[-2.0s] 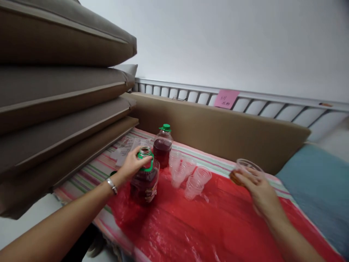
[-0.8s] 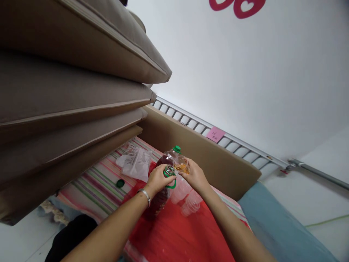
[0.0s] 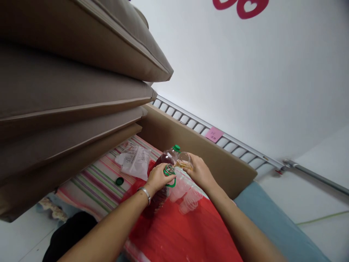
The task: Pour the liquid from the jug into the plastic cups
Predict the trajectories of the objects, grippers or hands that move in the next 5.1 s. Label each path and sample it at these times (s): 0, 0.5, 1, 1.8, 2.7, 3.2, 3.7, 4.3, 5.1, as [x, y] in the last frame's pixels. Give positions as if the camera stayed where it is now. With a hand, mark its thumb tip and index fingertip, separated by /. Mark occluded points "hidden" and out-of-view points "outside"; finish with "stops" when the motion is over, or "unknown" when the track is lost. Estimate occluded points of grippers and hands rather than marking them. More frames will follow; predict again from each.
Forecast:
clear plastic cup: [185, 162] [183, 160] [177, 160] [200, 202] [189, 200] stops
left hand: [175, 176]/[171, 167] [175, 176]/[172, 168] [174, 176]/[171, 168] [175, 174]/[172, 169] [178, 174]/[174, 170] [190, 172]/[183, 160] [189, 181]/[184, 167] [159, 243]/[152, 241] [142, 169]/[139, 205]
right hand: [186, 167]/[183, 154] [186, 165]/[181, 153] [182, 164]/[174, 153] [199, 198]/[205, 197] [203, 230]/[205, 221] [215, 244]/[212, 234] [213, 244]/[209, 235] outside [250, 237]/[226, 261]

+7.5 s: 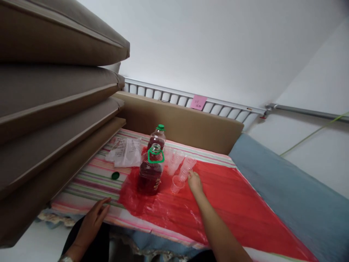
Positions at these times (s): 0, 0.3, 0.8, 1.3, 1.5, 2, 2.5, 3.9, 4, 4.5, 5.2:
clear plastic cup: [185, 173] [185, 173] [193, 173] [193, 200] [191, 197] stops
clear plastic cup: hidden hidden hidden [185, 177] [185, 177] [184, 175] [184, 173] [196, 184] stops
right hand: [189, 175]/[187, 171] [189, 174]/[187, 174] [195, 173]/[193, 174] [195, 205]/[194, 203] [199, 189]/[197, 184] [187, 177]/[184, 177] [184, 175]/[185, 174] [198, 183]/[198, 184] [199, 181]/[199, 178] [187, 174]/[184, 175] [204, 191]/[200, 183]

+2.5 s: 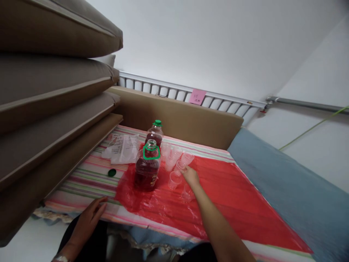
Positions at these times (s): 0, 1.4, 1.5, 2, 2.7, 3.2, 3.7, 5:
clear plastic cup: [188, 193] [188, 193] [188, 193] [188, 193] [188, 193] [190, 192] [184, 200] [184, 202]
clear plastic cup: [182, 169] [194, 180] stops
right hand: [182, 171]/[183, 170] [196, 179]/[196, 179] [197, 176]/[198, 173] [185, 170]/[182, 171] [202, 186]/[198, 178] [190, 198]/[191, 193] [184, 205]/[183, 204] [185, 173]/[182, 171]

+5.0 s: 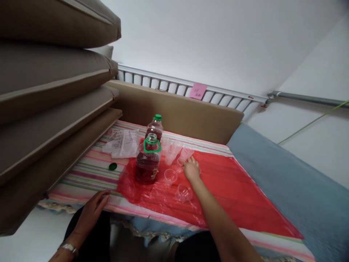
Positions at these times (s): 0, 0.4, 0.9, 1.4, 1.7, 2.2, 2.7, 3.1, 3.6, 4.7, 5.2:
clear plastic cup: [195, 172] [195, 172] [195, 175] [195, 184] stops
clear plastic cup: hidden hidden hidden hidden hidden [174, 151] [195, 158] [191, 170] stops
left hand: [108, 197]/[110, 194] [109, 197]/[111, 193] [109, 197]/[111, 193] [108, 198]/[111, 193] [108, 197]/[111, 192] [106, 196]/[110, 192] [107, 197]/[110, 192] [108, 197]/[110, 193] [109, 197]/[111, 193] [168, 205]/[168, 195] [192, 204]/[192, 192]
right hand: [184, 167]/[182, 165] [182, 171]/[180, 170] [198, 177]/[195, 177] [200, 189]/[198, 186] [189, 165]/[186, 162] [175, 154]/[173, 154] [197, 160]/[196, 161] [192, 169]/[192, 173] [201, 184]/[201, 184] [211, 176]/[204, 174] [212, 178]/[204, 175]

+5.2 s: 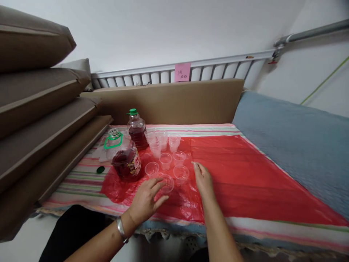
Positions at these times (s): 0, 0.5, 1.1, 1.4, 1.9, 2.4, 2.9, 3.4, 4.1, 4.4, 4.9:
left hand: [166, 196]/[166, 183] [180, 159]/[182, 158] [183, 162]/[180, 162] [181, 163]/[179, 166] [178, 167]/[179, 168] [169, 195]/[169, 182] [164, 186]/[164, 192] [162, 191]/[167, 183] [79, 198]/[89, 195] [85, 184]/[98, 181] [95, 182]/[106, 180]
right hand: [194, 163]/[190, 162] [195, 162]/[191, 163] [189, 171]/[188, 173] [190, 173]/[188, 175] [187, 173]/[186, 175] [187, 172]/[187, 174] [192, 170]/[192, 172] [190, 167]/[192, 169] [106, 155]/[105, 151] [111, 146]/[117, 146] [104, 140]/[110, 140]

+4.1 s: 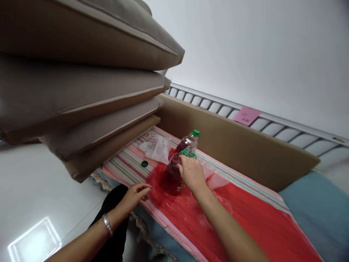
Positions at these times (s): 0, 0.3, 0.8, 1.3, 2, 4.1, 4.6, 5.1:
open plastic jug with green handle: [177, 172] [180, 168] [177, 169] [180, 154] [164, 176] [160, 186] stops
left hand: [151, 188]/[152, 188] [153, 176]/[156, 178] [149, 175]/[152, 176] [149, 169]/[157, 172] [140, 168]/[149, 164] [136, 175]/[135, 169] [137, 173]/[140, 166] [139, 173]/[139, 166]
right hand: [180, 164]/[179, 159] [185, 158]/[189, 161] [184, 150]/[188, 154] [195, 120]/[201, 122] [196, 170]/[187, 164] [197, 197]/[195, 195] stops

